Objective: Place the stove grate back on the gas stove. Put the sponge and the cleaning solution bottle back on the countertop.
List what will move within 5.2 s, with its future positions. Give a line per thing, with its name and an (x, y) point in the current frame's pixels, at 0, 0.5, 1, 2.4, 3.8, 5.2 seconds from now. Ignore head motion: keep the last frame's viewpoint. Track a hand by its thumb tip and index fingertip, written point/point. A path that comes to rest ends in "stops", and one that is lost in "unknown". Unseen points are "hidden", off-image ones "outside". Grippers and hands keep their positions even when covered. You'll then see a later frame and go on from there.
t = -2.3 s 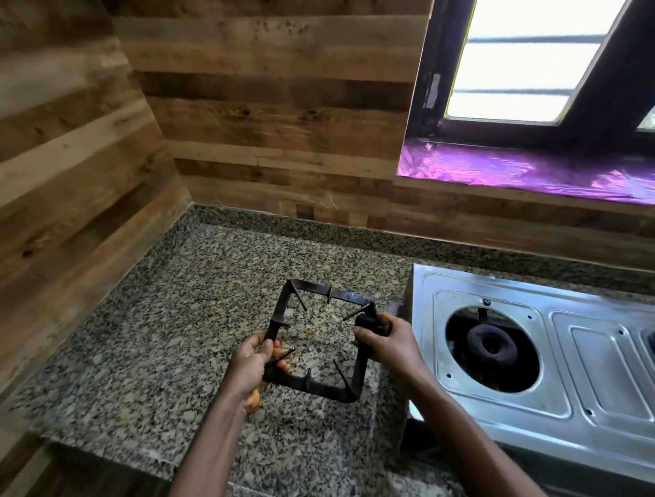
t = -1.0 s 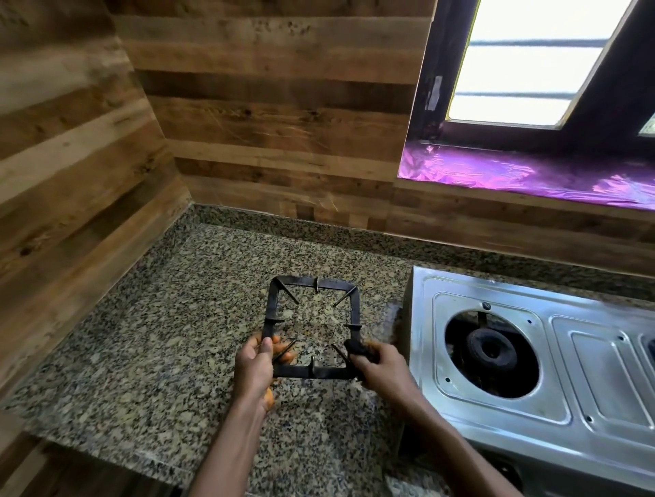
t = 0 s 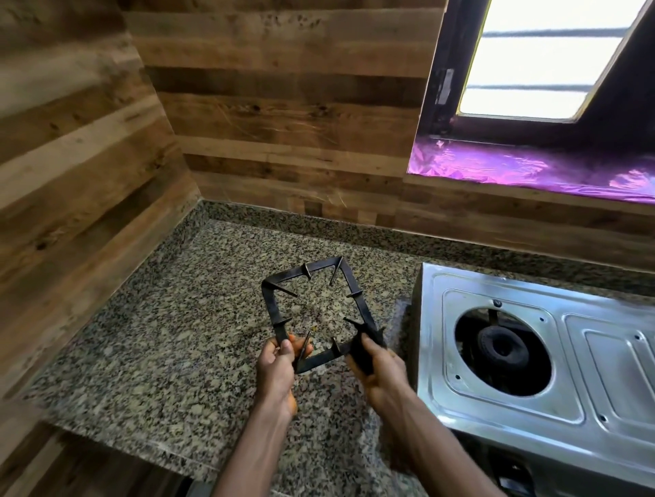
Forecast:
black square stove grate: (318, 313) (315, 309) (320, 304) (491, 324) (502, 350) (500, 351)
black and olive sponge cloth: (365, 348) (347, 353) (341, 352) (567, 372) (558, 385) outside
left hand: (287, 342)/(296, 338) (293, 345)/(300, 338) (302, 341)/(302, 334) (452, 331)/(463, 333) (465, 350)/(451, 330) outside
right hand: (358, 341)/(357, 343) (336, 346)/(336, 349) (327, 348)/(328, 347) (539, 368)/(550, 336) (541, 381)/(546, 357) outside

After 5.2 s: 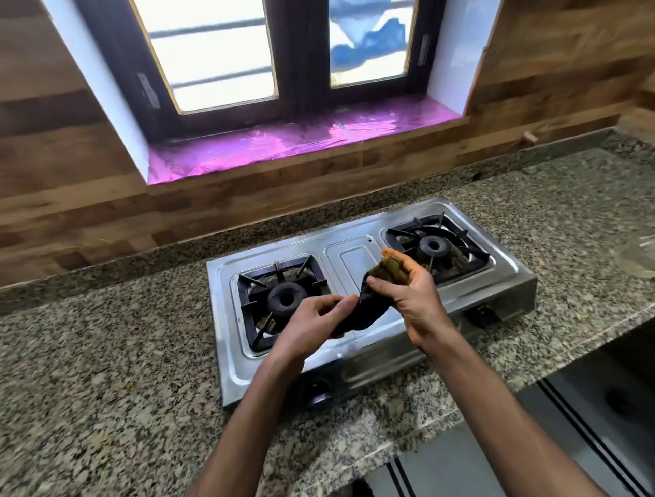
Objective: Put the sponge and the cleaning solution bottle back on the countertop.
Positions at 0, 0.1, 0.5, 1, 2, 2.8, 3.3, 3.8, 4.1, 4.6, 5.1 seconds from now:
black and olive sponge cloth: (370, 297) (368, 298) (384, 280) (415, 278) (397, 266) (582, 262) (645, 267) (628, 255) (578, 273) (616, 248) outside
clear spray bottle with white and blue nozzle: (640, 255) (640, 255) (640, 255) (640, 255) (640, 255) (640, 255) (640, 255) (640, 255) (640, 255) (638, 256) outside
left hand: (356, 298)/(362, 307) (358, 297)/(356, 307) (389, 269)/(386, 268) (406, 262)/(404, 270) (395, 251)/(373, 246) (585, 256)/(568, 219) (650, 269)/(632, 247) (621, 250)/(618, 249) (576, 264)/(563, 260) (613, 240)/(604, 236) outside
right hand: (366, 282)/(379, 252) (368, 278)/(374, 247) (385, 259)/(386, 228) (425, 258)/(417, 229) (412, 241)/(409, 244) (597, 225)/(592, 223) outside (634, 248)/(637, 242) (650, 252)/(654, 247) outside outside

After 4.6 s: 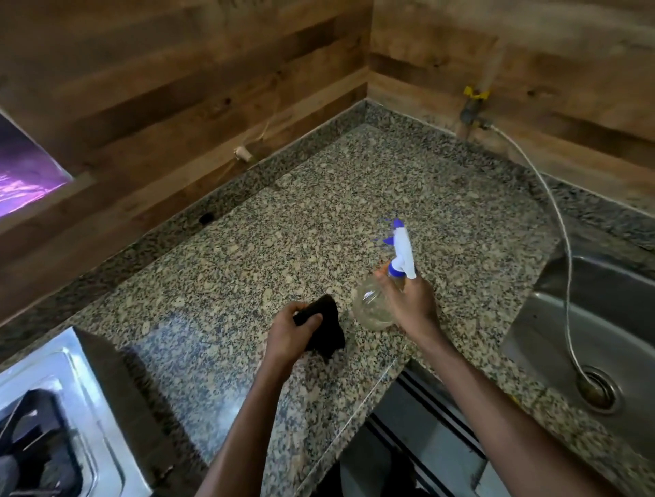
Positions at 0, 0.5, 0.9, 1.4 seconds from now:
black and olive sponge cloth: (322, 326) (454, 319) (441, 345) (458, 352)
clear spray bottle with white and blue nozzle: (384, 288) (508, 346) (521, 368) (529, 363)
left hand: (317, 316)/(311, 310) (452, 314)/(448, 310) (427, 340)/(427, 321) (442, 342)/(446, 336)
right hand: (379, 274)/(386, 276) (510, 324)/(532, 347) (520, 357)/(541, 353) (537, 366)/(560, 348)

